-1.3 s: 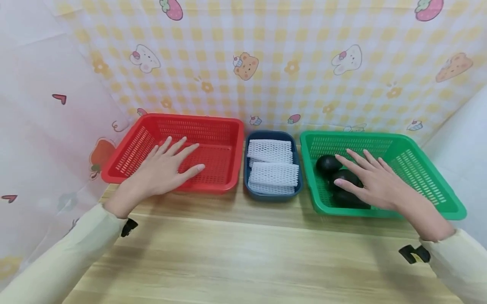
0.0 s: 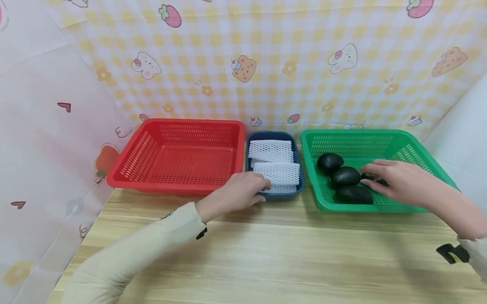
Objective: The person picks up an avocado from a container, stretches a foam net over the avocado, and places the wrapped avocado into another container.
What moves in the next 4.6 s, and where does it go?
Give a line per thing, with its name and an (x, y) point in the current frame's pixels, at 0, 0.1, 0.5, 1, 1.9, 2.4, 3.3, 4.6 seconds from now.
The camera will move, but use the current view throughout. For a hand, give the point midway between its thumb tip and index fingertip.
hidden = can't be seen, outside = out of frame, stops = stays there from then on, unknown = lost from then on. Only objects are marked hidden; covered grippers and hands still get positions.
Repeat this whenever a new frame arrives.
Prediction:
dark green avocado: (373, 177) (373, 177) (373, 177) (373, 177) (373, 177) (377, 177) (384, 175) (365, 166)
right hand: (361, 182) (360, 181) (363, 181) (369, 176) (377, 176) (378, 180) (383, 179) (367, 171)

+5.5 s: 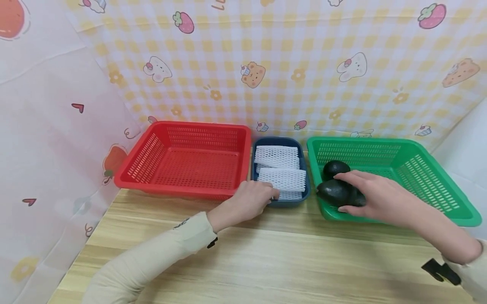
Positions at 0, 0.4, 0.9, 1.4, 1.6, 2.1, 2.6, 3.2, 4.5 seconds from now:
dark green avocado: (339, 193) (332, 197) (307, 212) (291, 228) (287, 233) stops
white foam net sleeve: (282, 179) (282, 179) (282, 179) (282, 179) (282, 179) (282, 179) (282, 179) (289, 181) (288, 188)
left hand: (272, 203) (272, 202) (272, 202) (272, 202) (272, 201) (271, 202) (277, 196) (285, 185) (278, 187)
right hand: (336, 196) (328, 201) (307, 214) (291, 230) (287, 235) stops

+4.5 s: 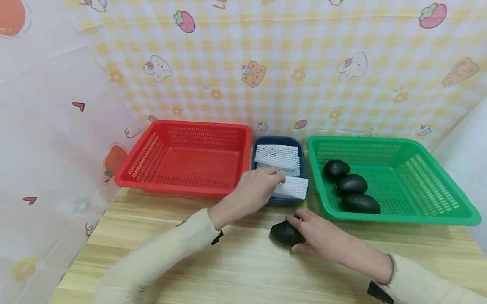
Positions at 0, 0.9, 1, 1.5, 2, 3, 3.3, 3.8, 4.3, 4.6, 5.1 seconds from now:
white foam net sleeve: (288, 187) (286, 186) (286, 186) (283, 184) (286, 185) (279, 187) (274, 186) (270, 194) (271, 194) (270, 185) (271, 181)
left hand: (279, 187) (274, 187) (273, 186) (273, 183) (276, 181) (250, 175) (248, 168) (249, 167) (249, 171) (245, 169) (244, 167)
right hand: (288, 236) (289, 236) (289, 235) (295, 210) (304, 195) (305, 197) (298, 207) (293, 226) (294, 220) (296, 212) (289, 237)

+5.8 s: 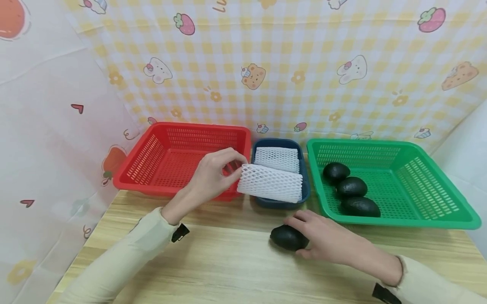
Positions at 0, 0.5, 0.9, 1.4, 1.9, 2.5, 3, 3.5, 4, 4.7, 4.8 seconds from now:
dark green avocado: (290, 237) (313, 209) (324, 192) (314, 187) (307, 186) (307, 185) (301, 187) (297, 189) stops
left hand: (243, 169) (239, 165) (239, 165) (242, 167) (246, 170) (263, 177) (286, 186) (282, 187) stops
right hand: (289, 239) (311, 213) (322, 195) (312, 185) (303, 186) (303, 186) (297, 186) (298, 189) stops

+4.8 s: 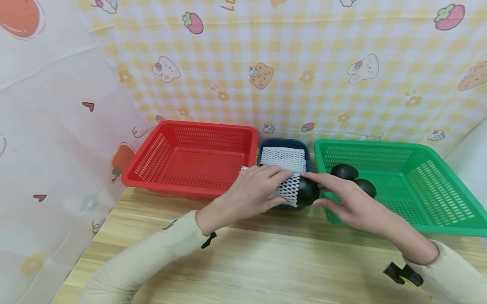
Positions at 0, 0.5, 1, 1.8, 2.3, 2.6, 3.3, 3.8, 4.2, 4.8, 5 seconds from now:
dark green avocado: (301, 191) (298, 186) (298, 188) (291, 188) (287, 186) (286, 186) (284, 186) (283, 185) (282, 183) stops
left hand: (289, 190) (291, 189) (294, 192) (298, 194) (296, 192) (295, 190) (293, 190) (297, 193) (297, 191) (287, 191) (285, 191)
right hand: (307, 190) (308, 189) (306, 191) (302, 190) (302, 188) (300, 187) (295, 189) (287, 188) (285, 186) (283, 188) (283, 190)

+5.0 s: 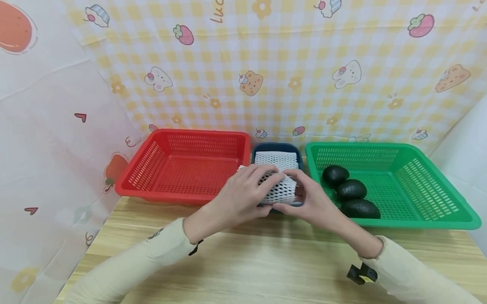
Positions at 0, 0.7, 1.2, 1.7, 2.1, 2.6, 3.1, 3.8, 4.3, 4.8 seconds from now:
dark green avocado: (271, 185) (259, 186) (237, 177) (217, 168) (210, 171) (212, 176) (211, 186) (208, 186) stops
white foam net sleeve: (275, 187) (264, 190) (242, 179) (223, 169) (216, 171) (218, 176) (215, 185) (202, 184) stops
left hand: (277, 192) (262, 191) (240, 180) (222, 171) (215, 173) (217, 179) (216, 180) (243, 185) (266, 200) (271, 209)
right hand: (275, 191) (293, 196) (319, 207) (328, 223) stops

